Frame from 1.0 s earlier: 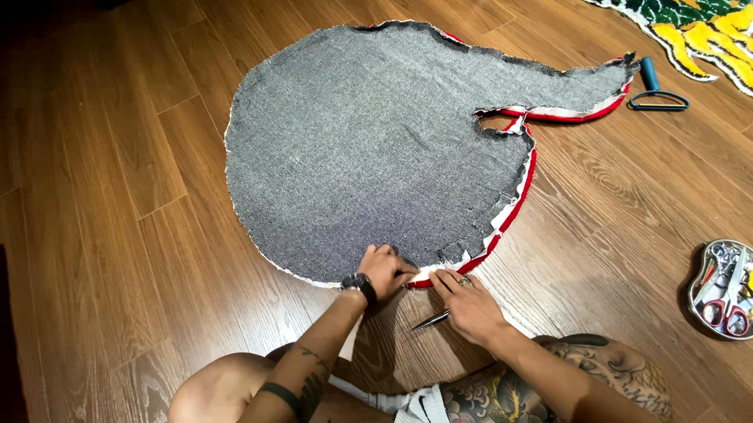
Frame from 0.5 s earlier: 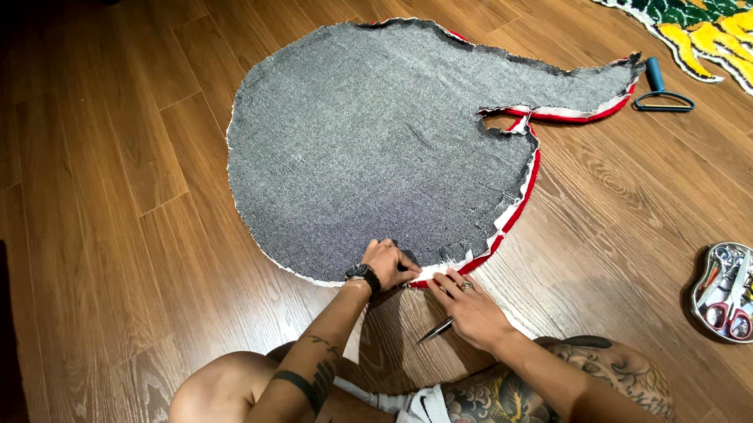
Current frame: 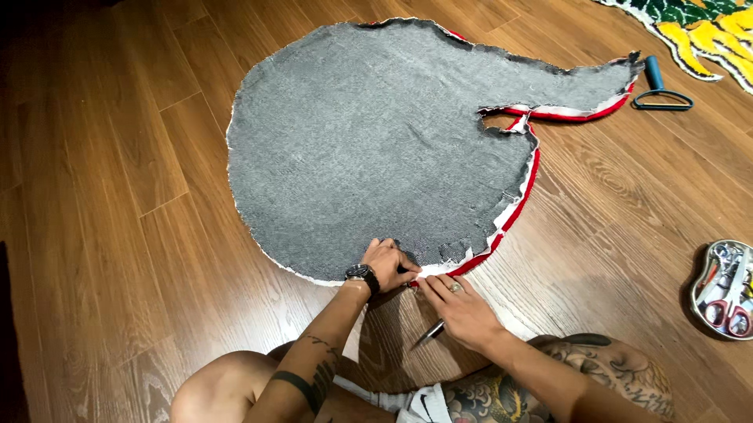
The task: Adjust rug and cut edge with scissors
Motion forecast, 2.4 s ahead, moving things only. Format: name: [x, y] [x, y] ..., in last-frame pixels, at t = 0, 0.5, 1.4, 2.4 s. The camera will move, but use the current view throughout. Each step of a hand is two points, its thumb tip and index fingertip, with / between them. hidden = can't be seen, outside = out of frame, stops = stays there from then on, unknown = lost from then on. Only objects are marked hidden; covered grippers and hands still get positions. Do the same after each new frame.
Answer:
metal scissors: [435, 330] [452, 313] [451, 315] [428, 294]
left hand: [417, 276]/[419, 272] [431, 276]/[420, 274] [432, 277]/[442, 272] [420, 261]/[436, 240]
right hand: [445, 310]/[420, 278] [469, 299]/[451, 274] [462, 309]/[444, 280] [422, 287]/[422, 283]

